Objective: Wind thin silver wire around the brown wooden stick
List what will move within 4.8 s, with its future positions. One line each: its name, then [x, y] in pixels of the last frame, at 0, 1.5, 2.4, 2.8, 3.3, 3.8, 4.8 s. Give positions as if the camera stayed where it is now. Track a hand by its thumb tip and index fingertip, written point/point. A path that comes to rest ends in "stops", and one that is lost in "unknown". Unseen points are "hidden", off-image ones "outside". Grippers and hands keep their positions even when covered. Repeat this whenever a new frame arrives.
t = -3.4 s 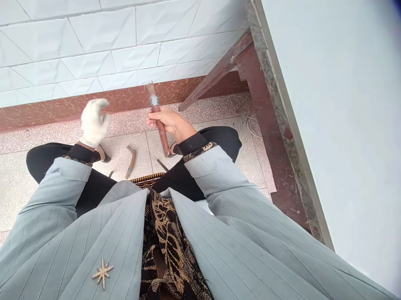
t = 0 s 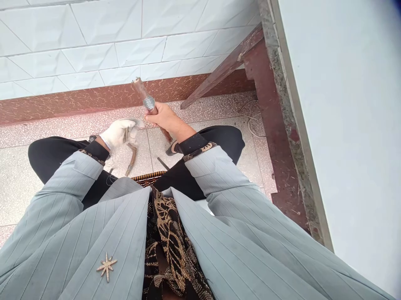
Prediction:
brown wooden stick with wire wrapping: [154, 112] [153, 117] [158, 119] [157, 119] [155, 121] [160, 116] [154, 120]
coil of thin silver wire: [132, 128] [128, 127] [129, 130] [128, 119] [125, 118] [127, 124] [132, 130]
left hand: [134, 125]/[141, 126] [131, 115]/[129, 121] [134, 122]/[135, 130] [129, 122]/[134, 113] [131, 116]/[132, 112] [131, 124]/[129, 127] [137, 125]/[136, 129]

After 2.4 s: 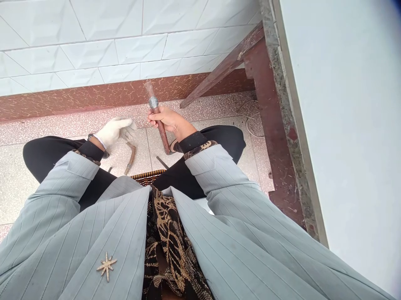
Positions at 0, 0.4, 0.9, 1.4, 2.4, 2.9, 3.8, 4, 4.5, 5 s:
brown wooden stick with wire wrapping: [158, 118] [157, 118] [155, 119] [159, 114] [153, 118] [155, 119] [165, 117] [166, 117] [169, 115] [169, 116]
coil of thin silver wire: [128, 128] [128, 117] [124, 116] [126, 123] [132, 128] [133, 129] [128, 124] [129, 124] [122, 121] [126, 133]
left hand: [134, 120]/[135, 129] [129, 120]/[134, 111] [130, 114]/[132, 110] [130, 122]/[128, 125] [137, 123]/[135, 127] [137, 132]/[138, 132] [131, 126]/[136, 124] [131, 126]/[136, 124] [128, 119]/[128, 120] [130, 127]/[129, 137]
right hand: [148, 119]/[149, 113] [146, 119]/[148, 114] [143, 121]/[145, 116] [148, 117]/[150, 111] [142, 121]/[144, 118] [141, 124]/[149, 121] [150, 115]/[157, 112] [151, 115]/[159, 111] [156, 112]/[163, 110] [155, 111]/[162, 110]

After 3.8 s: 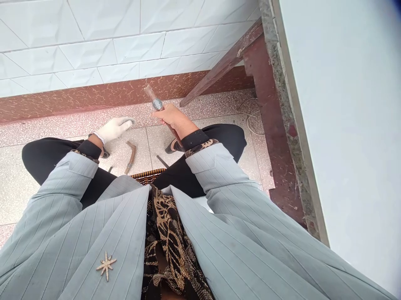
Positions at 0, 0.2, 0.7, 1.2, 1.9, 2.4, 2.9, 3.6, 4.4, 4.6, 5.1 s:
brown wooden stick with wire wrapping: [165, 116] [165, 116] [168, 114] [169, 115] [199, 87] [136, 89] [156, 81] [170, 98] [168, 80] [169, 96] [170, 61]
coil of thin silver wire: [128, 123] [128, 123] [121, 120] [126, 133] [99, 116] [119, 95] [110, 96] [131, 112] [136, 99] [127, 94] [133, 96]
left hand: [131, 126]/[135, 124] [131, 126]/[135, 123] [127, 119]/[127, 120] [130, 127]/[129, 136] [93, 102]/[95, 112] [128, 105]/[138, 90] [114, 99]/[117, 103] [134, 112]/[138, 116] [138, 103]/[140, 109] [128, 94]/[131, 100] [138, 102]/[138, 106]
right hand: [149, 115]/[156, 111] [151, 114]/[158, 110] [155, 111]/[162, 109] [155, 111]/[161, 109] [187, 79]/[190, 80] [122, 97]/[124, 96] [136, 86]/[145, 85] [164, 105]/[161, 106] [155, 80]/[153, 85] [159, 103]/[158, 108] [161, 64]/[158, 70]

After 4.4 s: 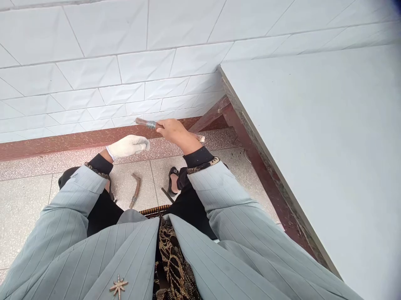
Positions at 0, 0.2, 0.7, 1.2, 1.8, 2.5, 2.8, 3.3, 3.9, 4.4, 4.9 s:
brown wooden stick with wire wrapping: [168, 130] [170, 141] [169, 121] [163, 140] [161, 116] [159, 118] [151, 123] [154, 127] [161, 130] [167, 127] [187, 123]
coil of thin silver wire: [143, 144] [137, 140] [142, 142] [138, 143] [144, 139] [136, 133] [131, 131] [131, 132] [127, 129] [133, 130] [107, 137]
left hand: [145, 147]/[147, 151] [137, 141]/[140, 144] [145, 146]/[145, 149] [143, 143]/[143, 147] [145, 139]/[150, 134] [144, 131]/[145, 134] [138, 128]/[138, 127] [141, 125]/[136, 130] [141, 134]/[132, 115] [134, 136]/[142, 128] [110, 138]/[116, 139]
right hand: [158, 130]/[157, 132] [162, 146]/[161, 149] [162, 122]/[160, 125] [159, 148]/[153, 148] [157, 117]/[151, 117] [152, 115]/[154, 119] [145, 123]/[147, 126] [140, 125]/[147, 123] [146, 127]/[155, 128] [156, 119]/[161, 123] [176, 112]/[185, 117]

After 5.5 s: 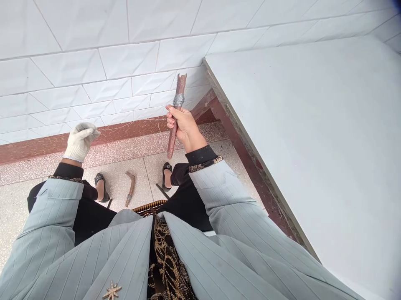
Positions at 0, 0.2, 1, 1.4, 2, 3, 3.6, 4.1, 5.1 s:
brown wooden stick with wire wrapping: [175, 117] [171, 117] [152, 125] [152, 123] [141, 127] [135, 151] [131, 150] [147, 130] [175, 120]
coil of thin silver wire: [88, 131] [88, 125] [117, 131] [117, 132] [114, 132] [105, 123] [100, 122] [111, 116] [108, 137]
left hand: [94, 131]/[92, 130] [94, 124]/[94, 119] [125, 128]/[124, 129] [125, 127]/[123, 129] [121, 128]/[119, 129] [102, 114]/[105, 117] [94, 115]/[98, 116] [110, 105]/[114, 111] [96, 121]/[105, 133]
right hand: [162, 105]/[167, 109] [156, 108]/[161, 111] [140, 120]/[142, 120] [139, 118]/[142, 119] [126, 129]/[129, 127] [123, 143]/[125, 144] [120, 146]/[122, 145] [132, 125]/[138, 128] [164, 111]/[169, 114]

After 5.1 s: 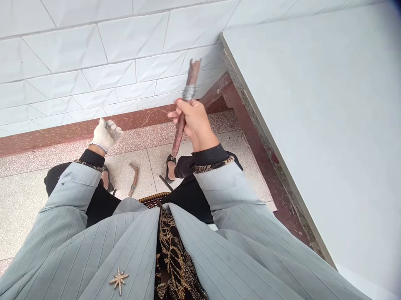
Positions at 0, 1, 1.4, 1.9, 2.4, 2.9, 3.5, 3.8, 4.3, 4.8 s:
brown wooden stick with wire wrapping: [184, 108] [161, 117] [153, 123] [167, 118] [157, 150] [169, 123] [168, 111] [177, 127] [157, 117] [159, 115]
coil of thin silver wire: [111, 128] [106, 129] [133, 131] [132, 142] [133, 137] [139, 140] stops
left hand: [98, 111]/[108, 124] [112, 131]/[112, 127] [143, 126]/[145, 129] [135, 142]/[136, 144] [137, 140]/[138, 141] [143, 143]/[142, 147] [142, 141]/[141, 145] [146, 144]/[143, 149] [144, 132]/[144, 139] [147, 136]/[149, 140]
right hand: [172, 99]/[177, 103] [146, 115]/[149, 114] [139, 120]/[143, 120] [156, 112]/[157, 120] [150, 157]/[159, 156] [154, 121]/[158, 124] [154, 108]/[161, 119] [160, 129]/[164, 132] [146, 112]/[153, 121] [145, 116]/[147, 111]

